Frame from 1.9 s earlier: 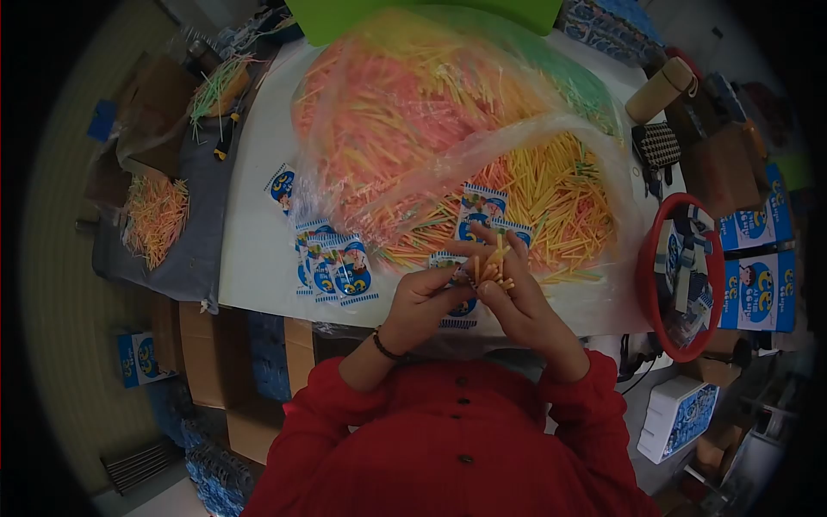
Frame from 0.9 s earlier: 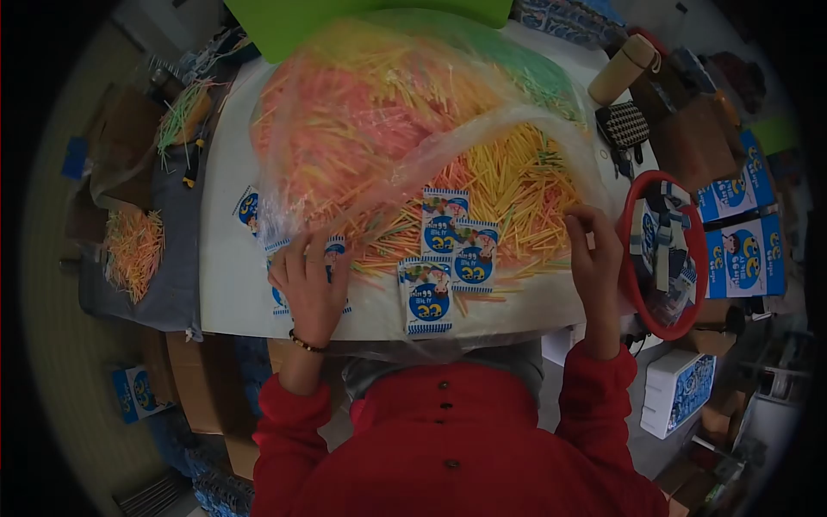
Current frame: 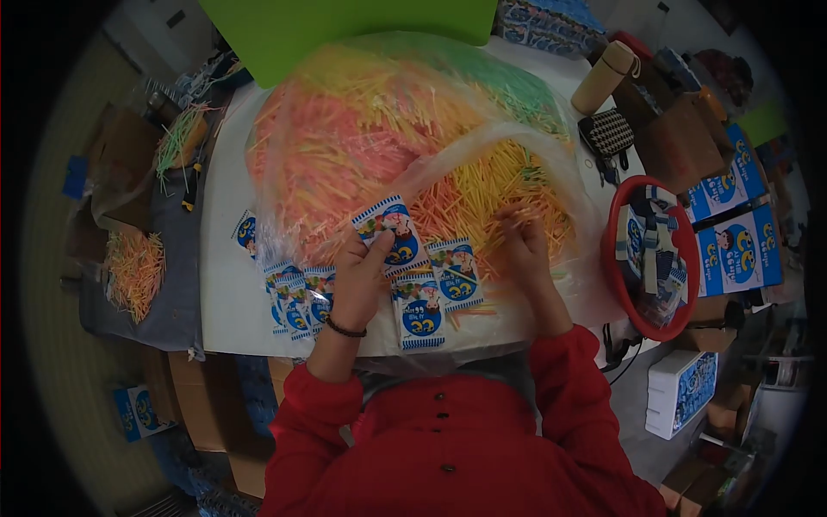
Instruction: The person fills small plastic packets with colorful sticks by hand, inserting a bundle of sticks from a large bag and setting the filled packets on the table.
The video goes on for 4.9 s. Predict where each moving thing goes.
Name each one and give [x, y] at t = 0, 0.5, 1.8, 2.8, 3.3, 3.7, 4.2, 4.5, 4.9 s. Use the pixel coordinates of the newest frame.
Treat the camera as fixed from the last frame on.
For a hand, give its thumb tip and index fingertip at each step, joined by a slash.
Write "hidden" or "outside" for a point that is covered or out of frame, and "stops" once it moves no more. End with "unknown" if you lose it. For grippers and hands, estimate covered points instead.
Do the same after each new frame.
blue and white plastic packet: [390, 234] [408, 261] [422, 281] [411, 235] [407, 262] [417, 269] [385, 303] [325, 281] [327, 296]
bundle of colorful sticks: [514, 220] [530, 208] [460, 255] hidden hidden hidden hidden hidden hidden
left hand: [385, 235]/[392, 224] [403, 254]/[417, 252] [427, 290]/[433, 277] [418, 243]/[418, 221] [425, 273]/[418, 246] [438, 279]/[432, 252] [413, 307]/[404, 279] [339, 281]/[310, 265] [455, 258]/[435, 251]
right hand: [505, 220]/[500, 211] [521, 209]/[516, 203] [455, 251]/[446, 258] [490, 204]/[494, 194] [486, 229]/[489, 220] [447, 254]/[450, 244] [422, 291]/[421, 274] [553, 227]/[551, 219] [499, 242]/[504, 238]

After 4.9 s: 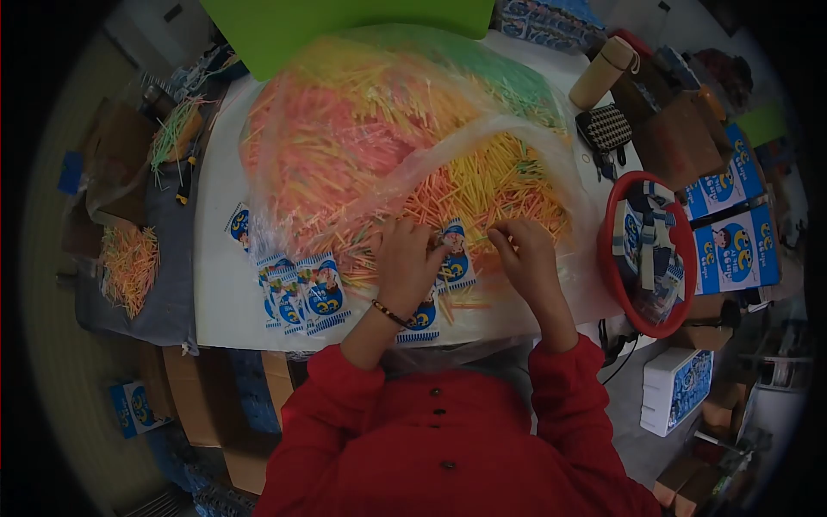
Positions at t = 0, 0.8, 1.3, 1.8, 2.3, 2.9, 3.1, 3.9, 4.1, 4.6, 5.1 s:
blue and white plastic packet: [451, 257] [392, 259] [404, 257] [398, 251] [413, 262] [437, 272] [429, 270] [446, 223] [423, 250] [314, 275] [311, 290]
blue and white plastic packet: [420, 313] [420, 313] [420, 313] [420, 313] [420, 313] [420, 313] [420, 313] [420, 313] [420, 313] [420, 313] [384, 270]
bundle of colorful sticks: [501, 234] [479, 226] [478, 225] [504, 210] [508, 208] [483, 233] [459, 241] hidden hidden hidden hidden
left hand: [449, 251]/[429, 243] [391, 248]/[393, 234] [391, 249]/[404, 242] [384, 244]/[393, 233] [406, 261]/[410, 251] [432, 282]/[436, 267] [430, 285]/[436, 270] [443, 250]/[433, 197] [430, 265]/[420, 226] [372, 303]/[344, 285] [385, 279]/[368, 277]
right hand: [494, 236]/[499, 232] [467, 244]/[470, 223] [472, 233]/[469, 219] [505, 199]/[499, 187] [503, 208]/[493, 200] [489, 224]/[473, 227] [455, 244]/[447, 249] [475, 224]/[476, 214] [461, 251]/[458, 237] [461, 271]/[454, 232] [464, 243]/[464, 234]

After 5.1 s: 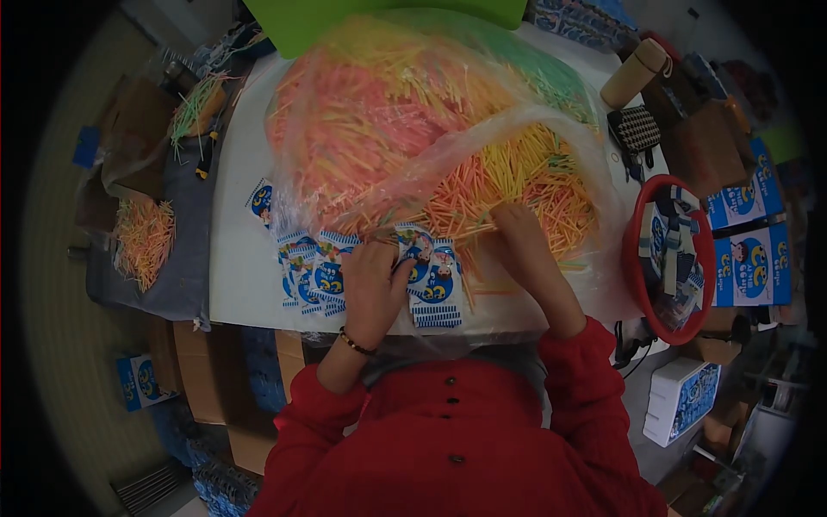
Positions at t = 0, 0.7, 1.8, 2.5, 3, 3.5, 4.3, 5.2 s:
blue and white plastic packet: [413, 253] [426, 232] [449, 251] [450, 252] [451, 253] [467, 229] [344, 267] [341, 276]
bundle of colorful sticks: [483, 229] [538, 202] [527, 222] [536, 208] [485, 236] hidden hidden hidden
left hand: [411, 263]/[394, 260] [418, 237]/[422, 214] [440, 249]/[453, 245] [443, 257]/[453, 246] [451, 264]/[462, 248] [463, 242]/[461, 201] [431, 284]/[402, 283] [435, 270]/[405, 266]
right hand: [494, 231]/[495, 223] [521, 199]/[515, 192] [548, 198]/[526, 203] [527, 206]/[514, 209] [476, 238]/[462, 240] [492, 228]/[495, 214] [536, 240]/[549, 234] [517, 219]/[513, 206]

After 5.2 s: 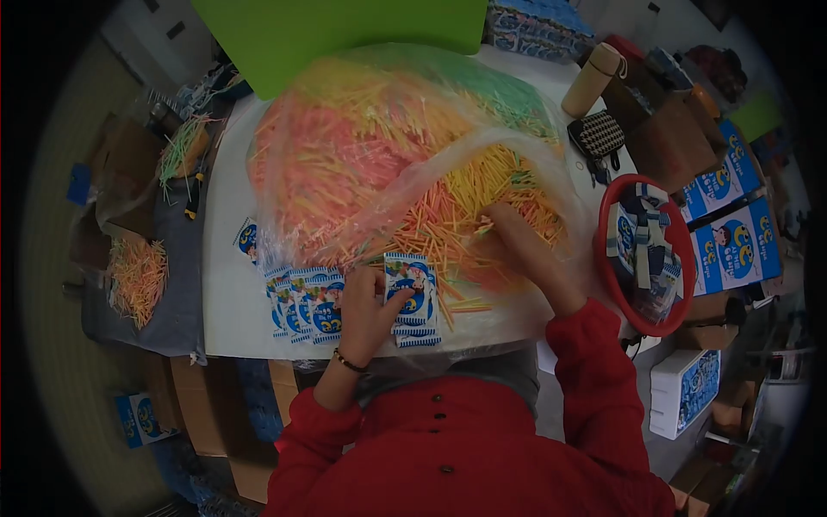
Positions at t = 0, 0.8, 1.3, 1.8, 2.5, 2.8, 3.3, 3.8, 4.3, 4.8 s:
blue and white plastic packet: [407, 287] [408, 265] [398, 252] [385, 243] [418, 282] [414, 279] [413, 283] [402, 267] [325, 282] [322, 299]
bundle of colorful sticks: [485, 225] [485, 251] [492, 248] [505, 230] [474, 250] [474, 252] [447, 260] hidden hidden hidden
left hand: [410, 292]/[382, 290] [391, 266]/[387, 251] [385, 255]/[381, 242] [386, 250]/[393, 236] [410, 285]/[423, 280] [411, 294]/[413, 281] [412, 297]/[417, 283] [410, 283]/[411, 252] [336, 280]/[310, 260] [402, 283]/[384, 268]
right hand: [484, 237]/[479, 225] [485, 241]/[477, 236] [488, 235]/[481, 236] [522, 211]/[505, 210] [461, 250]/[451, 256] [490, 232]/[472, 242] [439, 260]/[427, 262] [443, 279]/[436, 223] [520, 257]/[521, 233] [490, 273]/[492, 260]

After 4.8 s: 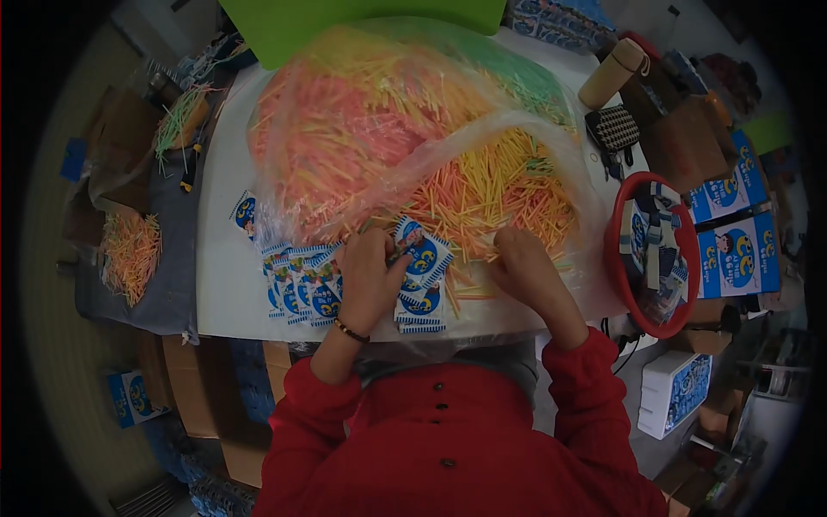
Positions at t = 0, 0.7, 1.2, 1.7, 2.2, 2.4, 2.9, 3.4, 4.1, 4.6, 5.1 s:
blue and white plastic packet: [423, 253] [428, 257] [434, 260] [408, 247] [425, 267] [435, 259] [431, 256] [434, 262] [413, 270] [314, 268] [328, 286]
blue and white plastic packet: [416, 287] [416, 287] [416, 287] [416, 287] [416, 287] [416, 287] [416, 287] [416, 287] [416, 287] [416, 287] [418, 256]
bundle of colorful sticks: hidden hidden [504, 214] [530, 210] [525, 218] [512, 225] [473, 242] [463, 248] hidden hidden hidden
left hand: [409, 265]/[390, 249] [404, 247]/[401, 231] [415, 261]/[428, 243] [404, 229]/[419, 222] [421, 261]/[431, 256] [434, 267]/[442, 257] [438, 272]/[446, 260] [439, 275]/[448, 257] [428, 289]/[422, 243] [397, 264]/[373, 238] [410, 249]/[399, 236]
right hand: [500, 260]/[503, 247] [484, 200]/[497, 193] [493, 216]/[486, 204] [533, 195]/[524, 187] [511, 214]/[499, 214] [531, 210]/[509, 211] [480, 227]/[459, 235] [464, 244]/[451, 248] [452, 272]/[457, 254] [489, 192]/[506, 180] [481, 196]/[488, 190]

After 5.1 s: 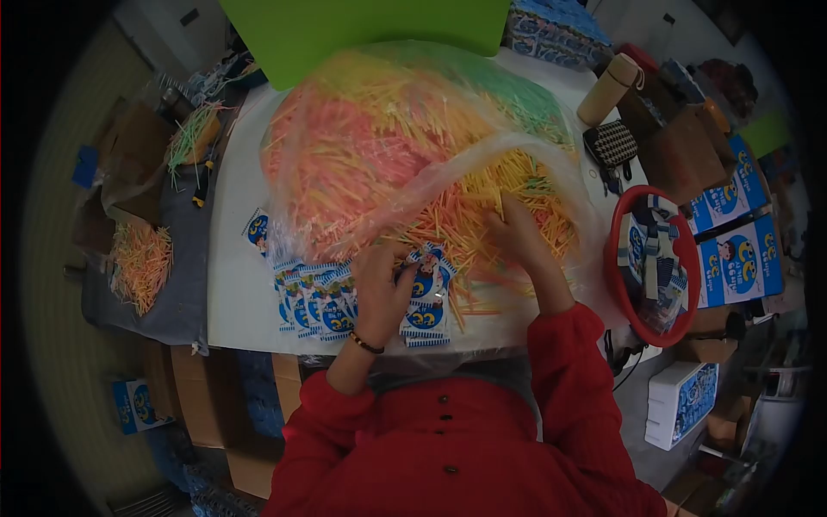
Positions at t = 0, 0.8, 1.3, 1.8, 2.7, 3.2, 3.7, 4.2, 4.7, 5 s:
blue and white plastic packet: [424, 271] [416, 259] [436, 273] [435, 257] [448, 280] [441, 274] [395, 292] [366, 296] stops
blue and white plastic packet: hidden hidden hidden [451, 259] [458, 262] [458, 262] [458, 262] [455, 296] [446, 271] [451, 276]
bundle of colorful sticks: [498, 207] [513, 229] [518, 228] [519, 239] [516, 243] [455, 258] hidden hidden hidden hidden
left hand: [416, 266]/[406, 254] [401, 244]/[405, 227] [424, 258]/[438, 252] [424, 254]/[422, 228] [455, 288]/[458, 276] [446, 281]/[454, 266] [398, 285]/[382, 251] [449, 283]/[428, 271] [447, 282]/[461, 264] [449, 275]/[455, 260]
right hand: [484, 215]/[490, 209] [498, 230]/[498, 225] [515, 223]/[507, 218] [505, 234]/[502, 228] [525, 233]/[507, 244] [463, 267]/[447, 258] [526, 220]/[518, 223] [469, 253]/[478, 237] [489, 245]/[484, 230] [491, 245]/[487, 224]

